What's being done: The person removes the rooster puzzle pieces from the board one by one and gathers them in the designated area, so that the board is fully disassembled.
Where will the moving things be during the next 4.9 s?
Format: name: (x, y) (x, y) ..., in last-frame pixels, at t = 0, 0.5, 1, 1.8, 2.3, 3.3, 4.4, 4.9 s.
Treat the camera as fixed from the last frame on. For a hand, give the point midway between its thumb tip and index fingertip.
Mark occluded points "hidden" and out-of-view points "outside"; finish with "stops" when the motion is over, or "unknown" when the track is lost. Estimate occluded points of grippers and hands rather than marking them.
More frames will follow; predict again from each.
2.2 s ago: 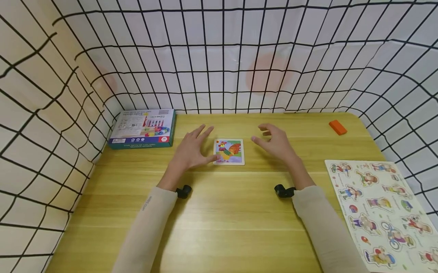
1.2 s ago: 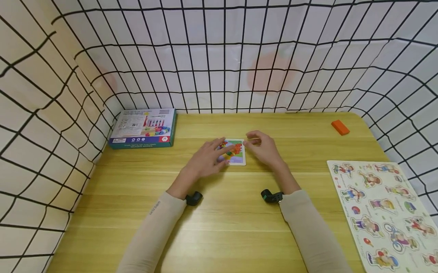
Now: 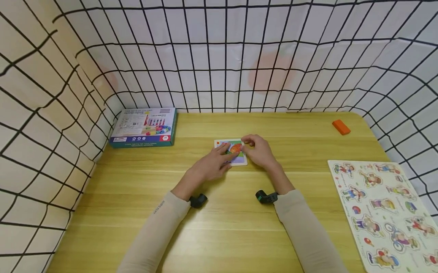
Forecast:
green and red puzzle piece: (238, 144) (238, 144) (238, 144) (237, 144) (237, 143) (252, 140) (282, 141) (285, 143)
right hand: (245, 144) (244, 145) (246, 143) (243, 142) (242, 142) (256, 137) (287, 137) (290, 141)

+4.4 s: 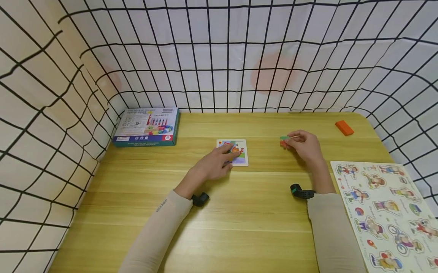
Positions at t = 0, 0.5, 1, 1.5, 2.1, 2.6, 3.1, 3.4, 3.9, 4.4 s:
right hand: (289, 138) (293, 142) (292, 143) (294, 141) (274, 138) (254, 139) (247, 140) (244, 141) (240, 142) (239, 143)

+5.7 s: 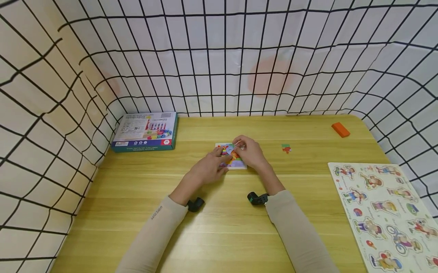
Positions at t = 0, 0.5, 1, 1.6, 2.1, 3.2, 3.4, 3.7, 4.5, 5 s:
light blue puzzle piece: (231, 148) (231, 147) (236, 145) (253, 146) (268, 146) (273, 148) stops
right hand: (237, 146) (237, 144) (243, 142) (259, 144) (273, 142) (279, 144) (278, 144) (278, 145) (282, 138) (272, 139)

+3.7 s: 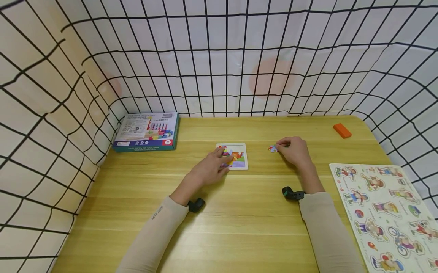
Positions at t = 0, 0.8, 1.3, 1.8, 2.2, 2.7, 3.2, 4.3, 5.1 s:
right hand: (279, 145) (284, 138) (273, 139) (252, 142) (240, 144) (234, 146) (231, 148) stops

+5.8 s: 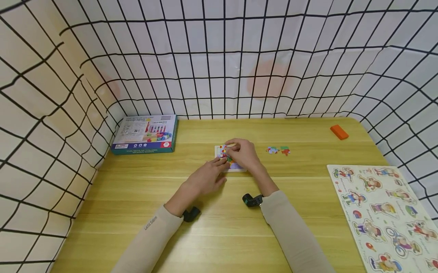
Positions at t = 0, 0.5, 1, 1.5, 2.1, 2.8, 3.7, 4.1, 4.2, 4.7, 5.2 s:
rooster head puzzle piece: (224, 149) (232, 147) (244, 145) (258, 147) (260, 150) (259, 151) hidden hidden hidden hidden hidden
right hand: (229, 147) (236, 146) (248, 143) (262, 143) (264, 146) (264, 146) (253, 146) (246, 150) (244, 151) (242, 152) (241, 153)

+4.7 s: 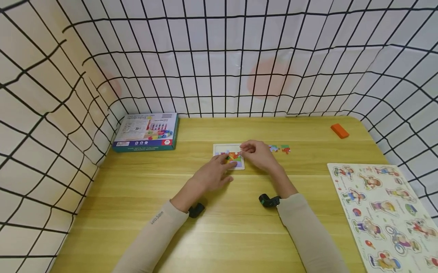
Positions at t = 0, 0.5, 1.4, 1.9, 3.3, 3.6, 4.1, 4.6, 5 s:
orange and green puzzle piece: (237, 156) (237, 156) (237, 156) (237, 156) (236, 155) (238, 154) (251, 153) (270, 151) (283, 151)
right hand: (243, 151) (241, 152) (241, 154) (241, 154) (242, 154) (244, 152) (255, 150) (275, 149) (288, 151)

